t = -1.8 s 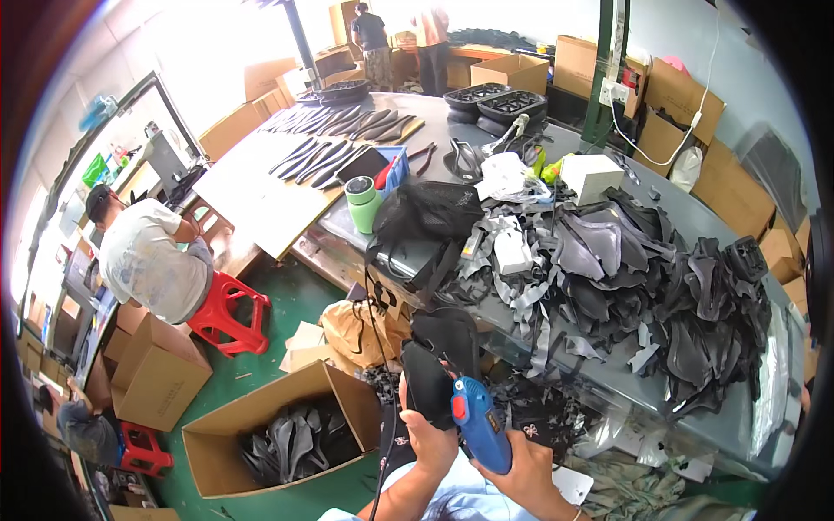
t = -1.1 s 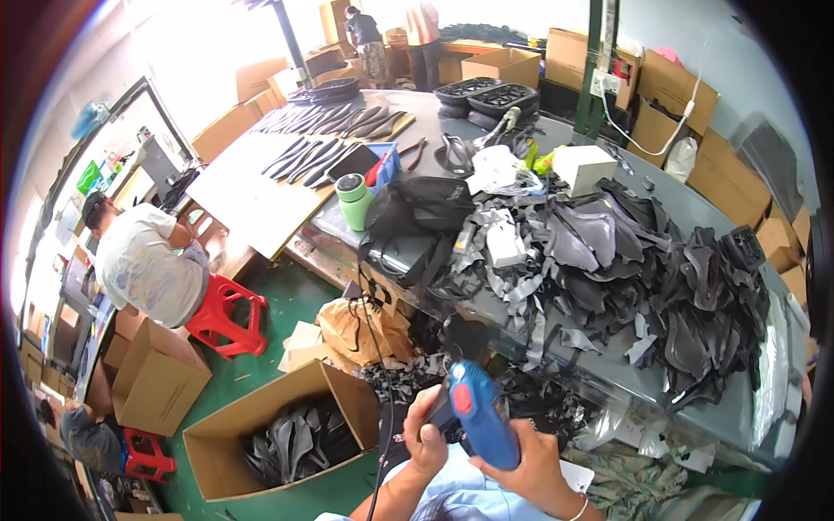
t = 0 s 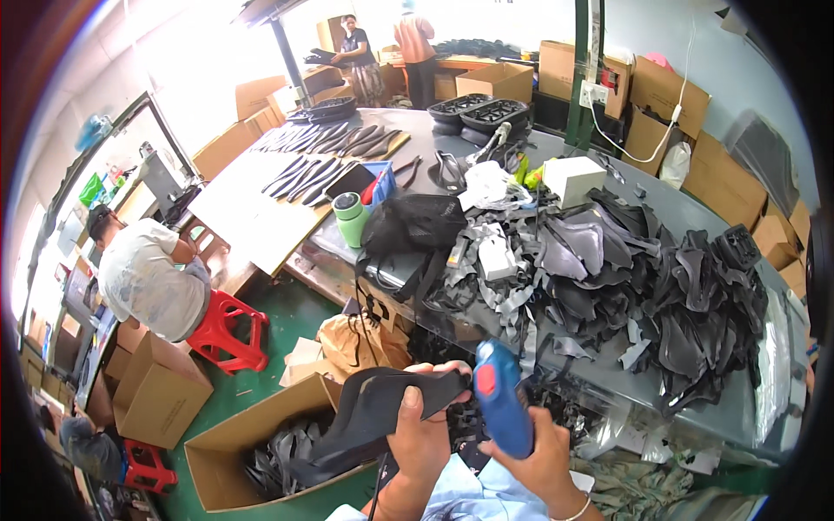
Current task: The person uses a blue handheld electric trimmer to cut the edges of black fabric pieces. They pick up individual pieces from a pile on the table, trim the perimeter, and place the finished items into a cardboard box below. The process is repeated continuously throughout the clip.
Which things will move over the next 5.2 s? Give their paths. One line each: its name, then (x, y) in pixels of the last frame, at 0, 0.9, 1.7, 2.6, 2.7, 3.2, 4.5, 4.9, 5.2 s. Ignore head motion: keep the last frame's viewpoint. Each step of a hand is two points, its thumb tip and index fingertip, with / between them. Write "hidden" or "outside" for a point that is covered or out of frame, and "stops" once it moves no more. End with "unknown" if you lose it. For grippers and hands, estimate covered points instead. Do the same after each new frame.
blue electric trimmer: (502, 397) (518, 364) (456, 434) (476, 428) (476, 429) (477, 429) (470, 441) (490, 425) (471, 426)
black forked fabric piece: (374, 410) (405, 415) (345, 430) (331, 407) (331, 408) (340, 422) (383, 389) (405, 405) (411, 395)
left hand: (411, 393)/(427, 366) (458, 415)/(468, 401) (348, 423)/(357, 376) (385, 389)/(391, 368) (389, 389)/(396, 369) (386, 395)/(382, 370) (456, 404)/(463, 384) (461, 428)/(464, 411) (416, 368)/(430, 334)
right hand: (481, 450)/(521, 418) (503, 426)/(521, 392) (450, 484)/(479, 444) (489, 468)/(506, 435) (489, 468)/(506, 436) (488, 468)/(506, 437) (477, 486)/(495, 451) (481, 475)/(509, 440) (473, 473)/(493, 441)

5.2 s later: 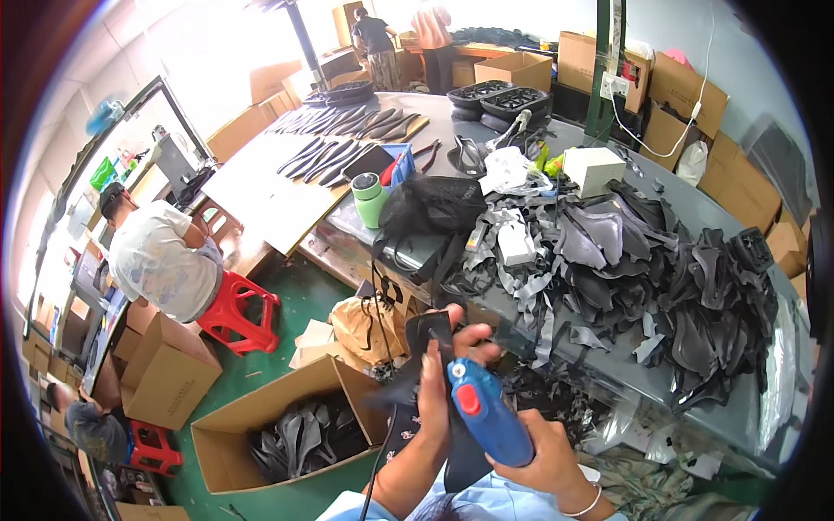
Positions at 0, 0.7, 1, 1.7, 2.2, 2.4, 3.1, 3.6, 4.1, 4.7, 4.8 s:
blue electric trimmer: (487, 412) (506, 413) (515, 412) (524, 425) (499, 434) (500, 424) (496, 418) (497, 414) (493, 426) (586, 332) (569, 338)
black forked fabric piece: (430, 378) (409, 397) (403, 395) (386, 356) (386, 365) (406, 371) (417, 379) (419, 381) (442, 391) (485, 388) (474, 386)
left hand: (437, 349)/(452, 315) (450, 366)/(447, 343) (467, 370)/(470, 348) (469, 390)/(477, 375) (480, 403)/(494, 378) (462, 390)/(473, 349) (430, 374)/(416, 345) (444, 378)/(435, 347) (454, 404)/(469, 383) (506, 420)/(522, 397) (489, 394)/(505, 373)
right hand: (487, 461)/(509, 428) (501, 460)/(531, 427) (510, 456)/(541, 425) (543, 457)/(557, 438) (516, 464)/(534, 441) (510, 460)/(529, 436) (490, 462)/(519, 434) (507, 452)/(527, 428) (506, 460)/(523, 434) (549, 386)/(571, 367) (535, 392)/(565, 371)

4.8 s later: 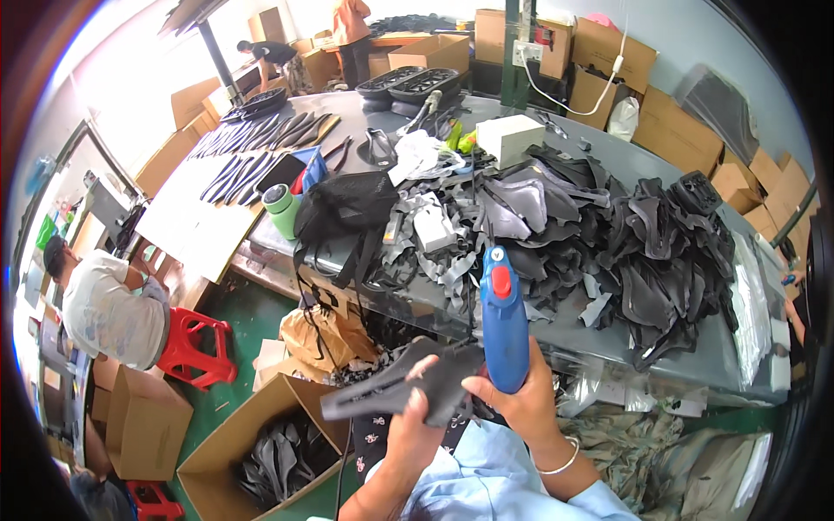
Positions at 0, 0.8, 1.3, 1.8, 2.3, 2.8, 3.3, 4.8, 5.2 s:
blue electric trimmer: (503, 319) (458, 395) (452, 406) (500, 363) (496, 364) (513, 372) (546, 371) (427, 413) (423, 415)
black forked fabric piece: (410, 384) (327, 367) (328, 367) (405, 444) (271, 460) hidden hidden hidden hidden
black forked fabric piece: (516, 204) (516, 204) (516, 204) (516, 204) (516, 204) (516, 204) (533, 201) (345, 360) (351, 357)
left hand: (427, 390)/(443, 365) (347, 391)/(349, 359) (381, 389)/(381, 368) (399, 448)/(408, 448) (307, 466)/(312, 466) (473, 271)/(473, 274) (498, 219)/(494, 222) (343, 400)/(324, 366) (362, 417)/(332, 376)
right hand: (475, 382)/(506, 355) (461, 437)/(485, 409) (471, 435)/(486, 412) (486, 411)/(511, 390) (482, 408)/(506, 390) (495, 413)/(525, 393) (521, 405)/(550, 388) (438, 451)/(455, 424) (437, 455)/(452, 427)

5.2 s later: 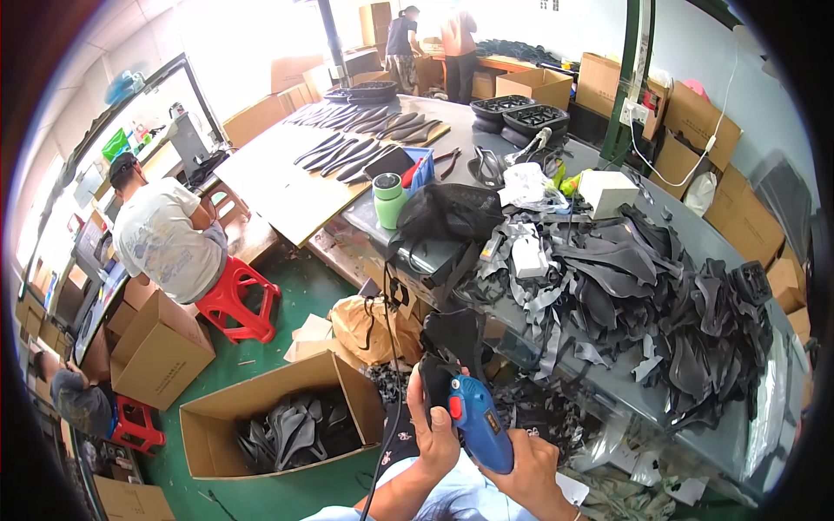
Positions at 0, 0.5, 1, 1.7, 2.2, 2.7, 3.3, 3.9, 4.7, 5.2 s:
blue electric trimmer: (480, 423) (531, 384) (594, 341) (526, 394) (496, 412) (508, 414) (507, 419) (501, 422) (497, 428) (497, 435)
black forked fabric piece: (450, 352) (482, 406) (498, 404) (420, 379) (399, 390) (389, 377) (382, 382) (381, 395) (412, 345) (422, 394)
left hand: (436, 410)/(413, 367) (463, 409)/(461, 388) (525, 449)/(529, 444) (416, 361)/(456, 331) (401, 377)/(427, 335) (414, 364)/(442, 338) (447, 366)/(455, 345) (450, 376)/(445, 349) (467, 395)/(482, 374) (494, 412)/(501, 391)
right hand: (480, 463)/(504, 439) (501, 436)/(539, 409) (546, 390)/(571, 373) (499, 445)/(537, 416) (477, 464)/(519, 431) (493, 456)/(527, 430) (507, 456)/(534, 430) (494, 463)/(526, 436) (505, 465)/(528, 440) (483, 488)/(516, 449)

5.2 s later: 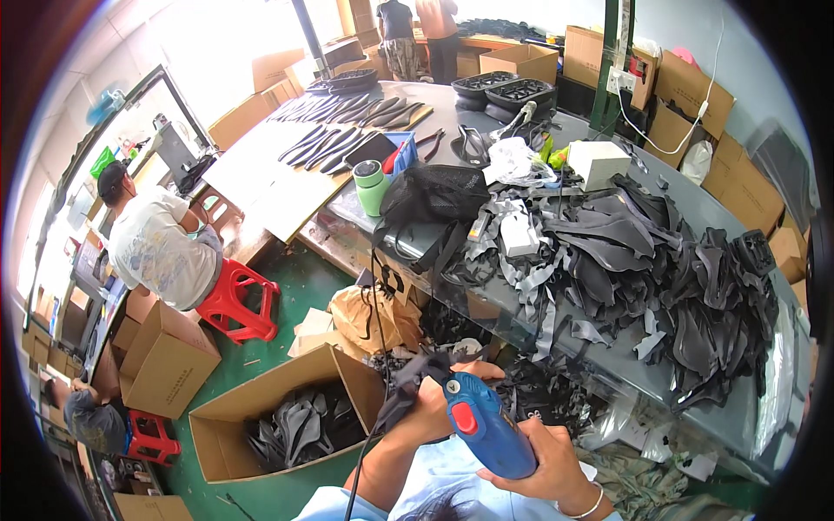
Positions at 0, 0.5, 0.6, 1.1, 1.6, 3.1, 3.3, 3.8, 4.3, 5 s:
blue electric trimmer: (489, 425) (482, 411) (472, 426) (501, 404) (514, 398) (487, 424) (502, 411) (493, 413) (497, 408) (530, 355)
black forked fabric piece: (410, 384) (418, 360) (414, 367) (399, 388) (380, 383) (381, 372) (413, 356) (416, 381) (421, 376) (445, 435)
left hand: (487, 399)/(493, 377) (429, 372)/(450, 323) (409, 341)/(411, 304) (435, 356)/(432, 324) (456, 353)/(463, 335) (467, 390)/(479, 359) (419, 348)/(411, 314) (431, 372)/(418, 336) (447, 370)/(444, 339) (495, 427)/(504, 402)
right hand: (477, 479)/(509, 439) (479, 457)/(503, 423) (477, 468)/(500, 432) (494, 452)/(527, 418) (508, 444)/(539, 414) (501, 458)/(523, 435) (502, 452)/(530, 427) (483, 458)/(518, 431) (506, 443)/(527, 420) (505, 417)/(540, 383)

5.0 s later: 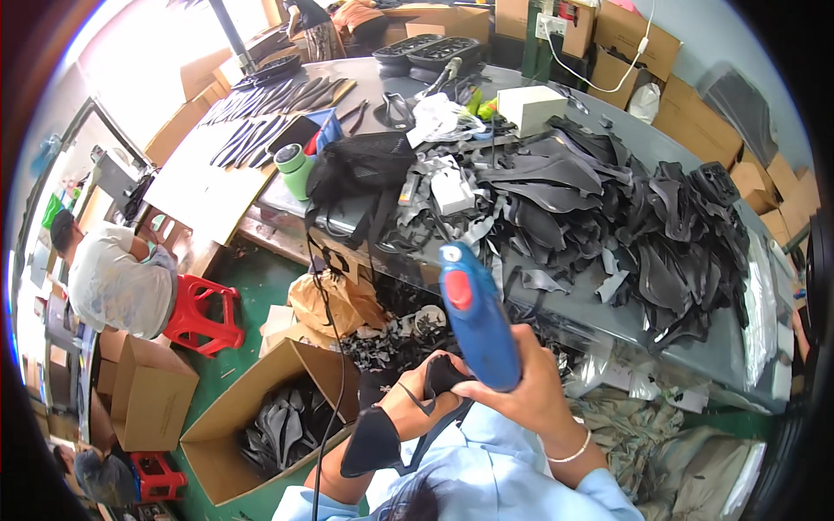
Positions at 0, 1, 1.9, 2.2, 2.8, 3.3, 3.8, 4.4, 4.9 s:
blue electric trimmer: (478, 317) (470, 313) (482, 328) (455, 341) (448, 339) (461, 337) (434, 359) (466, 398) (453, 400)
black forked fabric piece: (404, 414) (442, 417) (416, 426) (433, 436) (452, 445) (414, 431) (428, 443) (368, 400) (378, 402)
left hand: (456, 398)/(462, 370) (456, 403)/(454, 365) (454, 407)/(461, 391) (453, 409)/(452, 368) (454, 412)/(455, 369) (459, 413)/(464, 390) (457, 413)/(454, 394) (382, 355)/(379, 334) (404, 369)/(403, 343)
right hand: (462, 387)/(494, 346) (465, 379)/(485, 338) (475, 391)/(499, 346) (462, 395)/(483, 354) (459, 400)/(478, 351) (470, 394)/(484, 352) (462, 405)/(472, 363) (488, 430)/(499, 404) (477, 433)/(489, 407)

